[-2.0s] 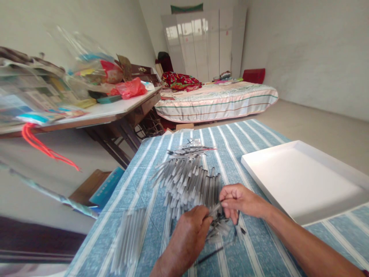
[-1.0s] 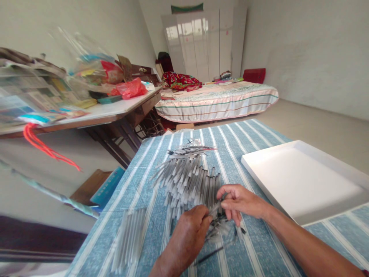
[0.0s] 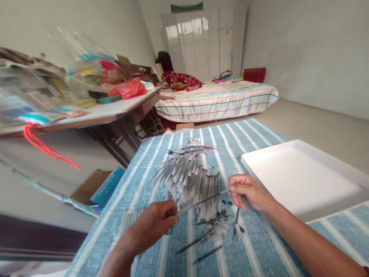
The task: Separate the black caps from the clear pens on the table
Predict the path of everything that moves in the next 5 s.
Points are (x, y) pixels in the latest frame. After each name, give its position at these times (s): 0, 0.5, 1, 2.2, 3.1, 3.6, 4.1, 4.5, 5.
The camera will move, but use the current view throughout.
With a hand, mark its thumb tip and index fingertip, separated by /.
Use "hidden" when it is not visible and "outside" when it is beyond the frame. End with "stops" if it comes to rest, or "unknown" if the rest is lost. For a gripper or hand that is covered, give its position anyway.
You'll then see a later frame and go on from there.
clear pen barrel: (181, 212) (187, 199) (192, 195) (149, 217) hidden hidden hidden hidden hidden
clear pen barrel: hidden hidden hidden hidden hidden (218, 203) (210, 208) stops
left hand: (181, 218)/(175, 226) (190, 191)/(187, 190) (197, 182)/(193, 187) (150, 215)/(151, 215) (223, 191)/(222, 192) (215, 210)/(219, 215) (208, 215)/(208, 223) (208, 214)/(207, 224) (206, 216)/(206, 226)
right hand: (228, 188)/(233, 194) (214, 211)/(223, 213) (204, 215)/(212, 231) (225, 217)/(229, 216) (235, 206)/(236, 206) (225, 183)/(236, 193) (221, 197)/(228, 205) (221, 195)/(226, 204) (219, 204)/(219, 203)

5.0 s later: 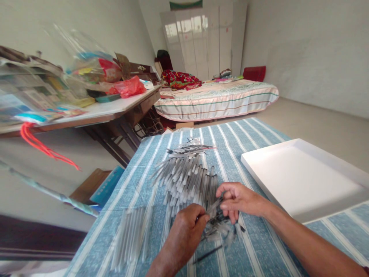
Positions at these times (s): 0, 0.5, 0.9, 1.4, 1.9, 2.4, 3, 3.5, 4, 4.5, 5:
clear pen barrel: (210, 210) (209, 210) (210, 209) (201, 216) (178, 200) (195, 196) (147, 196) hidden hidden hidden hidden
clear pen barrel: hidden hidden hidden hidden hidden hidden hidden hidden hidden (216, 201) (214, 209)
left hand: (206, 215)/(206, 226) (206, 215)/(206, 225) (205, 215)/(205, 226) (197, 222)/(195, 230) (182, 195)/(180, 192) (197, 182)/(196, 181) (156, 195)/(152, 194) (185, 202)/(186, 203) (215, 193)/(214, 193) (213, 209)/(213, 215) (209, 217)/(208, 225)
right hand: (219, 204)/(219, 202) (219, 202)/(220, 203) (222, 202)/(223, 200) (225, 199)/(231, 204) (225, 203)/(232, 207) (202, 214)/(213, 235) (213, 228)/(220, 227) (223, 200)/(227, 204) (225, 188)/(228, 194) (220, 188)/(228, 201) (221, 196)/(225, 209)

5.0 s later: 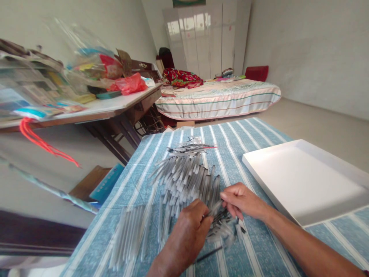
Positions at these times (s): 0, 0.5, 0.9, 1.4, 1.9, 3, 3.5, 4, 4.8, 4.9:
clear pen barrel: (214, 209) (213, 210) (213, 208) (212, 208) (201, 213) (191, 193) (139, 218) hidden hidden hidden
left hand: (209, 217)/(208, 225) (208, 216)/(208, 225) (209, 215)/(207, 224) (208, 216)/(206, 225) (197, 219)/(196, 226) (193, 178)/(193, 183) (147, 214)/(138, 225) (216, 191)/(213, 193) (211, 207)/(214, 214) (210, 209)/(211, 217)
right hand: (221, 196)/(225, 209) (221, 204)/(220, 203) (220, 198)/(223, 204) (220, 203)/(219, 202) (224, 195)/(228, 196) (200, 218)/(206, 235) (220, 214)/(228, 216) (227, 182)/(231, 191) (225, 188)/(230, 197) (225, 193)/(226, 198)

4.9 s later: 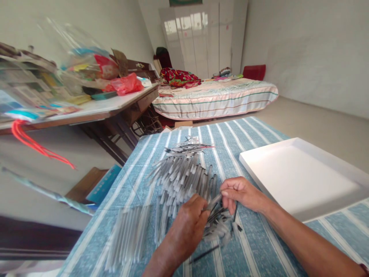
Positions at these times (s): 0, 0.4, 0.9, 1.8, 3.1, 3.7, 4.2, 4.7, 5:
clear pen barrel: (212, 203) (210, 206) (209, 203) (207, 210) (196, 196) (132, 194) hidden hidden hidden
clear pen barrel: hidden hidden hidden hidden hidden hidden hidden (164, 222) (165, 211)
left hand: (206, 209)/(208, 217) (205, 212)/(207, 221) (203, 211)/(204, 219) (203, 214)/(203, 222) (197, 193)/(194, 192) (142, 186)/(140, 196) (149, 216)/(145, 213) (152, 221)/(156, 215) (165, 220)/(167, 221)
right hand: (222, 193)/(223, 197) (219, 194)/(223, 200) (219, 194)/(222, 201) (218, 199)/(222, 204) (204, 224)/(217, 230) (210, 218)/(219, 224) (221, 204)/(228, 207) (224, 187)/(228, 195) (225, 188)/(228, 195)

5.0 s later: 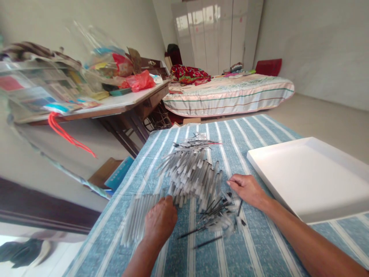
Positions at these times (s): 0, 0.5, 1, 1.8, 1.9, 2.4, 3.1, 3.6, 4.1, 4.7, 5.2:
clear pen barrel: (172, 199) (176, 222) (204, 184) (170, 167) (165, 164) (209, 205) (209, 209) (209, 209) (209, 211) (203, 211) (210, 215)
left hand: (172, 206)/(173, 208) (180, 221)/(178, 224) (206, 181)/(208, 186) unknown
right hand: (229, 182)/(233, 190) (217, 196)/(222, 204) (208, 212)/(218, 231) (205, 221)/(218, 231) (211, 209)/(219, 216) (215, 196)/(226, 207) (213, 206)/(218, 208) (213, 207)/(218, 209) (213, 205)/(220, 212) (222, 203)/(224, 201) (223, 214)/(218, 209)

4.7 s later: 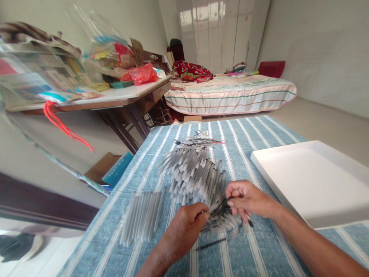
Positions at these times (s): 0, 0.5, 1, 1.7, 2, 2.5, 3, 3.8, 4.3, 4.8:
clear pen barrel: (208, 212) (215, 216) (216, 214) (140, 201) hidden hidden hidden hidden hidden hidden
clear pen barrel: hidden hidden hidden hidden hidden hidden hidden (223, 202) (219, 213) (217, 211)
left hand: (207, 213)/(209, 228) (212, 219)/(210, 233) (212, 219)/(212, 233) (142, 202)/(136, 210) (166, 191)/(164, 198) (219, 183)/(219, 185) unknown
right hand: (227, 205)/(229, 202) (228, 216)/(222, 210) (224, 209)/(225, 211) (237, 196)/(239, 201) (234, 194)/(237, 199) (229, 213)/(229, 214) (231, 202)/(236, 207) (232, 195)/(239, 211) (224, 204)/(234, 217) (223, 207)/(227, 211)

